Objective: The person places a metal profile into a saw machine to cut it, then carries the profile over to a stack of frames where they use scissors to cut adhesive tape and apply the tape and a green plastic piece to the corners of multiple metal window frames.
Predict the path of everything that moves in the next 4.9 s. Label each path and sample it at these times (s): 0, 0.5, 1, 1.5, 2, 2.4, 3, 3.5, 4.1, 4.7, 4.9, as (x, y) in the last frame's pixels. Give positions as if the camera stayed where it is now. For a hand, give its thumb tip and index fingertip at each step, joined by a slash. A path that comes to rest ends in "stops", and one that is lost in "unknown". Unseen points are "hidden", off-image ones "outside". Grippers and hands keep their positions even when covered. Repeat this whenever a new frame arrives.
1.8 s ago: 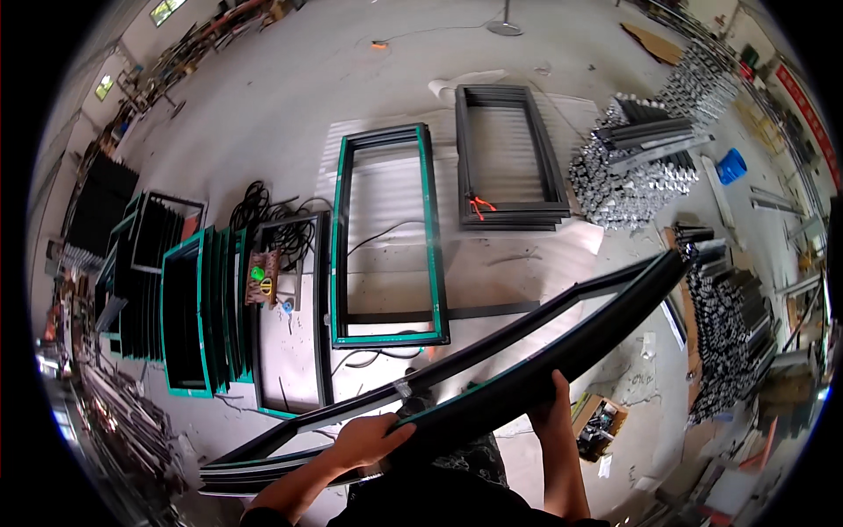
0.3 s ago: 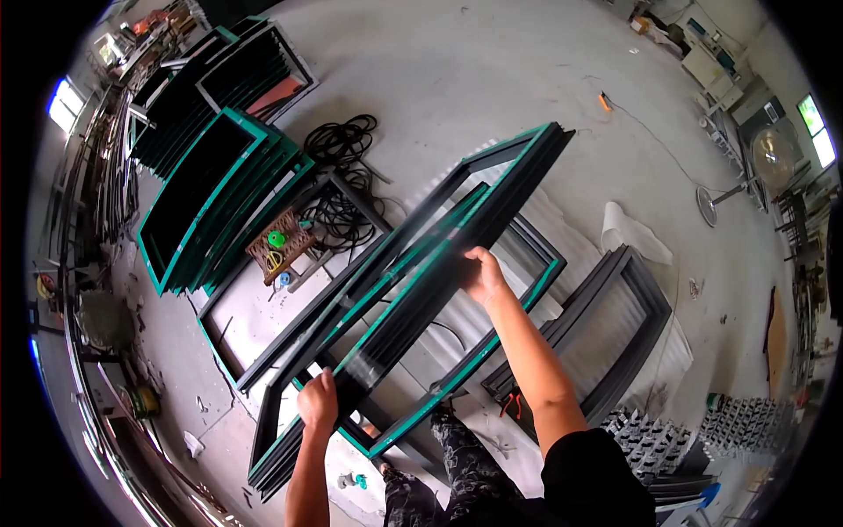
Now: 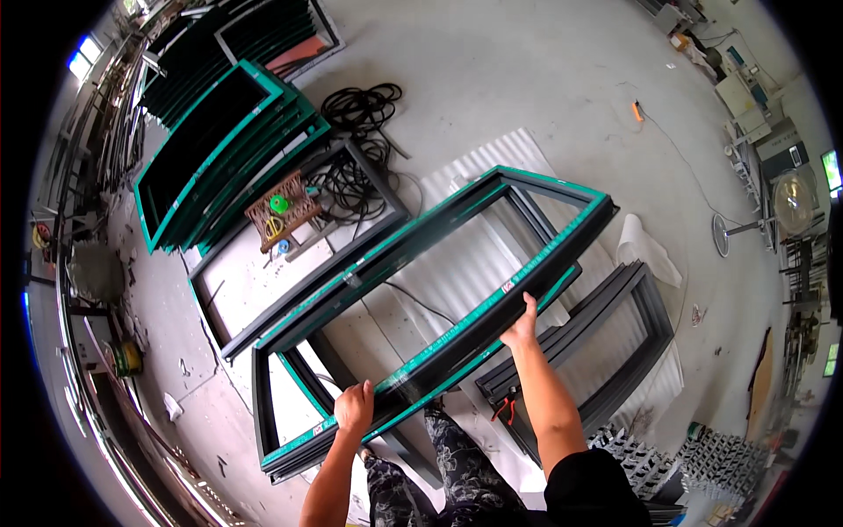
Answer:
dark metal window frame with green tape: (421, 316) (419, 314) (409, 332) (403, 336) (414, 328) (410, 328) (420, 332) (406, 338) (412, 318) stops
left hand: (368, 384)/(365, 395) (419, 409)/(411, 411) (332, 443)/(322, 447) (325, 427)/(321, 435) (338, 426)/(335, 432) (331, 427)/(328, 433) (329, 429)/(325, 433) (332, 432)/(329, 436) outside outside outside
right hand: (526, 292)/(508, 289) (519, 356)/(513, 364) (443, 383)/(442, 379) (448, 391)/(438, 383) (456, 378)/(452, 375) (449, 382)/(446, 379) (445, 385)/(445, 383) (426, 414)/(427, 409) (411, 500)/(414, 490) (469, 444)/(474, 446) (485, 443)/(487, 445)

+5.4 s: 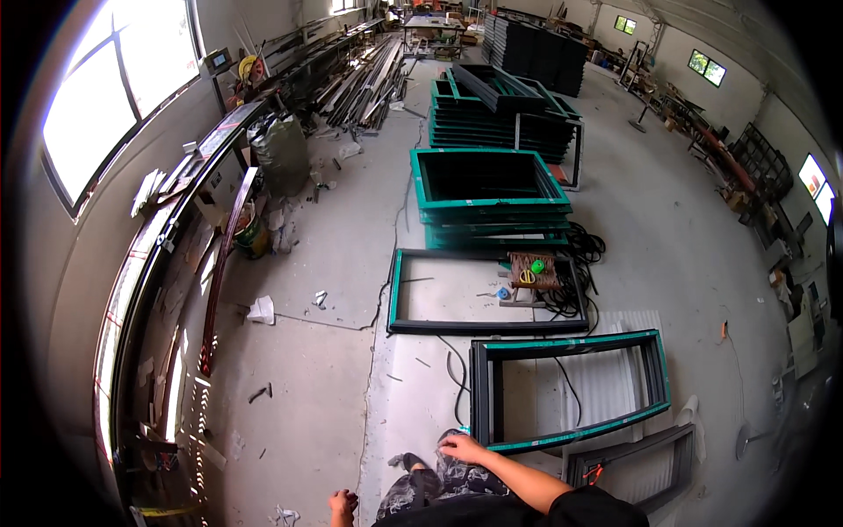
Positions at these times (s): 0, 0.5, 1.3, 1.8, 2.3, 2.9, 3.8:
left hand: (346, 492)/(348, 492) (333, 438)/(336, 440) (268, 292)/(271, 295) (297, 208)/(299, 211) (317, 160)/(318, 162) (373, 136)/(372, 138) (406, 141)/(404, 145)
right hand: (443, 449)/(443, 445) (487, 418)/(488, 421) (409, 293)/(411, 300) (377, 272)/(378, 279) (410, 181)/(410, 186) (394, 200)/(391, 201) (430, 200)/(427, 202)

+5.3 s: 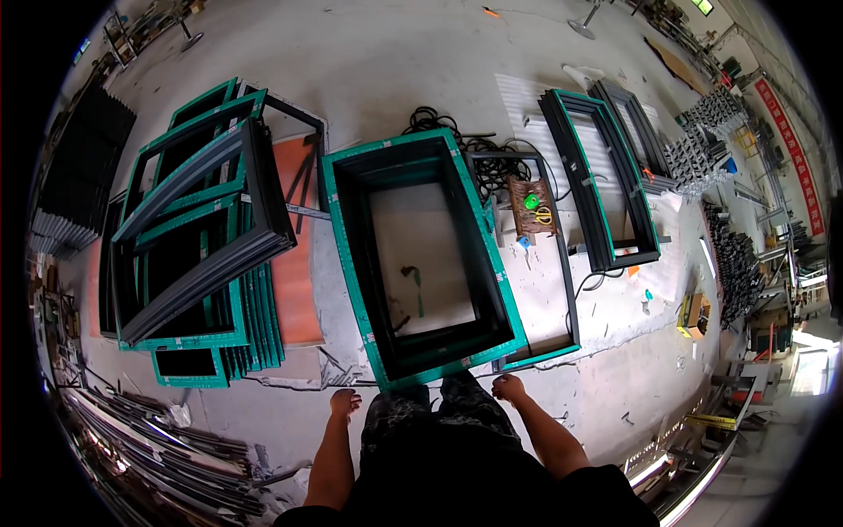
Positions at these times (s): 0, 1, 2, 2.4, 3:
left hand: (351, 390)/(354, 391) (337, 396)/(339, 397) (406, 435)/(407, 435) (412, 432)/(414, 431) (386, 489)/(387, 488)
right hand: (491, 383)/(492, 384) (475, 366)/(474, 368) (516, 392)/(513, 394) (516, 399)/(517, 399) (497, 405)/(498, 403)

